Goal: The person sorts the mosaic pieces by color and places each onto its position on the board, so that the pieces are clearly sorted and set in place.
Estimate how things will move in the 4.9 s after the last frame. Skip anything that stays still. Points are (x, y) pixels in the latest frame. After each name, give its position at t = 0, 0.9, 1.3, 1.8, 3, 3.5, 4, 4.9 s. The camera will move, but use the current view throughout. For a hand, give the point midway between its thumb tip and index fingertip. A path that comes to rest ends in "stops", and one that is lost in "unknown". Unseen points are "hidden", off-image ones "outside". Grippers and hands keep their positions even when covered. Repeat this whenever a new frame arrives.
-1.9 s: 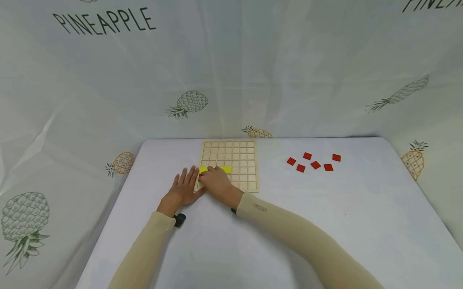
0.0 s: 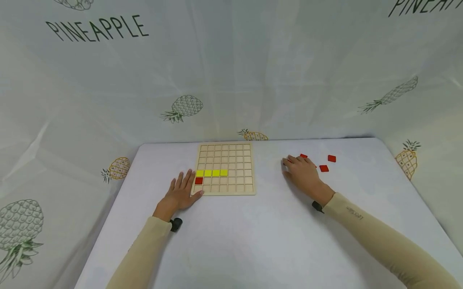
red square mosaic tile: hidden hidden (273, 165) (249, 170) (211, 181) (205, 180) stops
right hand: (288, 168) (290, 169) (277, 169) (252, 174) (214, 184) (208, 183) (206, 183) (213, 189)

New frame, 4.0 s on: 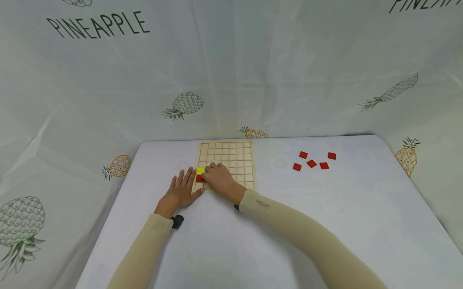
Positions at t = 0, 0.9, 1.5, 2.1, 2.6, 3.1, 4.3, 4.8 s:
right hand: (207, 180) (214, 186) (208, 186) (226, 182) (258, 178) (284, 174) (300, 173) (297, 173)

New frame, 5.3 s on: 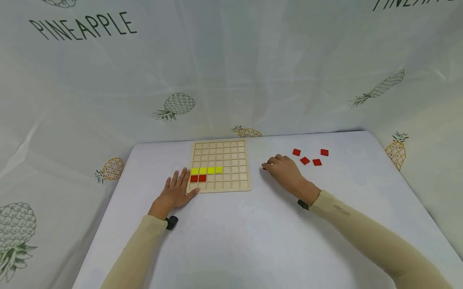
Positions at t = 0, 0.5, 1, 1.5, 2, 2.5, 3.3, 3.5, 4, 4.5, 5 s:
red square mosaic tile: (264, 168) (243, 171) (224, 174) (212, 176) stops
right hand: (268, 170) (245, 173) (226, 176) (214, 178) (212, 179) (210, 179) (212, 181) (213, 182) (225, 184) (245, 182) (263, 181)

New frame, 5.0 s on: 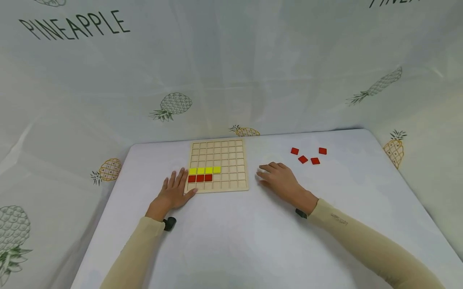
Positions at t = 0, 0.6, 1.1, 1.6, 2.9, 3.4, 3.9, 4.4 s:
red square mosaic tile: (303, 159) (303, 159) (303, 159) (303, 159) (299, 162) (289, 163) (273, 167) (254, 170)
right hand: (261, 180) (279, 174) (294, 169) (305, 166) (307, 165) (296, 166) (279, 170) (258, 173)

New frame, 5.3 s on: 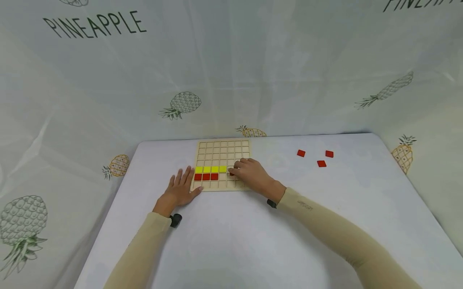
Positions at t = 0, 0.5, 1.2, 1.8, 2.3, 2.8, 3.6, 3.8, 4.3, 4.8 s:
red square mosaic tile: (231, 173) (223, 174) stops
right hand: (235, 174) (226, 177) (223, 178) (225, 180) (230, 185) (255, 179) (305, 171) (313, 170) (327, 167) (326, 167)

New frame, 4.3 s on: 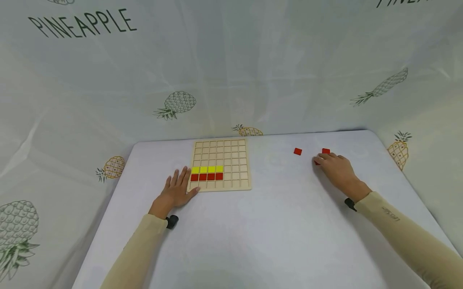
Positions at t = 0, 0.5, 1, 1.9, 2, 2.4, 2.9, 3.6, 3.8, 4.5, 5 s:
red square mosaic tile: (317, 162) (315, 162) (316, 164) (286, 166) (283, 167) (262, 170) (239, 173) (224, 174) stops
right hand: (323, 165) (322, 165) (324, 167) (293, 169) (288, 169) (268, 172) (244, 175) (226, 177) (226, 177) (228, 179) (231, 180)

